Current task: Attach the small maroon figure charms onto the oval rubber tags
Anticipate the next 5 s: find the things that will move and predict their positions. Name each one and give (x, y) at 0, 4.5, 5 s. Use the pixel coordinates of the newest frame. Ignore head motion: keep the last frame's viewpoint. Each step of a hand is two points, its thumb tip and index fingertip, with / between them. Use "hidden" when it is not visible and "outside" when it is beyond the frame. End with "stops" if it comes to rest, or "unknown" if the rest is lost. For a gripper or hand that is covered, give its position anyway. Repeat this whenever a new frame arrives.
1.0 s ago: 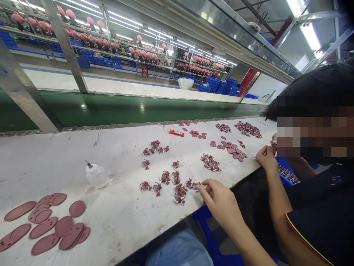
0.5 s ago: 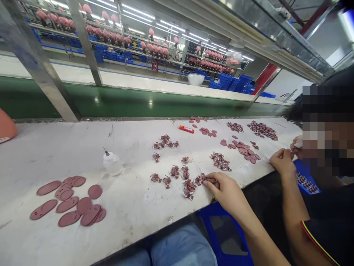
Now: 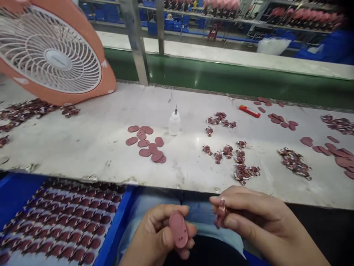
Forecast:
small maroon figure charm: (221, 213) (183, 237) (171, 221)
right hand: (222, 218)/(217, 217) (185, 243)/(182, 235) (195, 264)/(187, 208)

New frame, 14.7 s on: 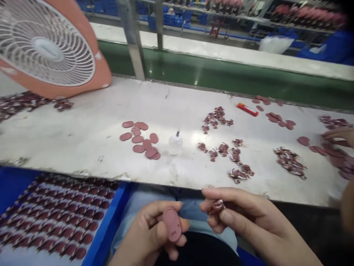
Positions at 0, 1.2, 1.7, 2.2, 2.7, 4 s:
maroon oval rubber tag: (172, 225) (158, 228) (157, 226) (147, 265) (151, 238) (154, 218)
small maroon figure charm: (216, 208) (163, 229) (162, 231) hidden hidden (156, 229)
left hand: (171, 220)/(178, 209) (154, 222)/(168, 216) (154, 221)/(167, 218) (151, 265)/(162, 248) (149, 249)/(161, 224) (148, 220)/(163, 210)
right hand: (220, 207)/(208, 193) (168, 231)/(161, 232) (168, 231)/(160, 237) unknown

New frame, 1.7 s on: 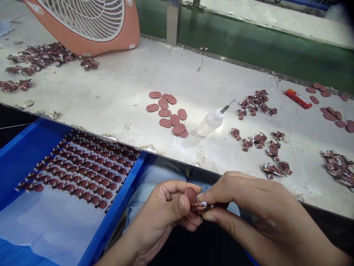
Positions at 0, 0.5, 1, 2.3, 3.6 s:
maroon oval rubber tag: (191, 200) (197, 238) (192, 211) (188, 192) (169, 165)
small maroon figure charm: (201, 207) hidden hidden (197, 203) (173, 172)
left hand: (192, 195)/(198, 195) (209, 242)/(207, 224) (197, 222)/(199, 200) (186, 193)/(194, 186) (148, 164)/(170, 162)

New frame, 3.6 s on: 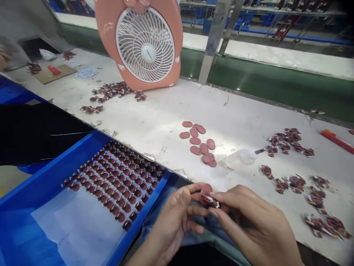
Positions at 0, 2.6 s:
right hand: (217, 210)/(210, 200) (233, 166)/(246, 154)

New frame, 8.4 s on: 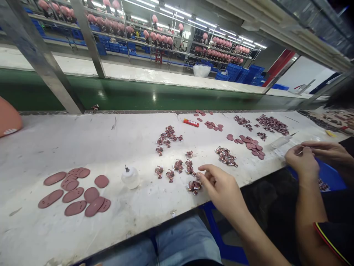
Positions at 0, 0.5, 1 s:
small maroon figure charm: (197, 177) (206, 175) (146, 264)
right hand: (196, 174)/(196, 174) (203, 172)/(203, 172) (149, 264)/(145, 260)

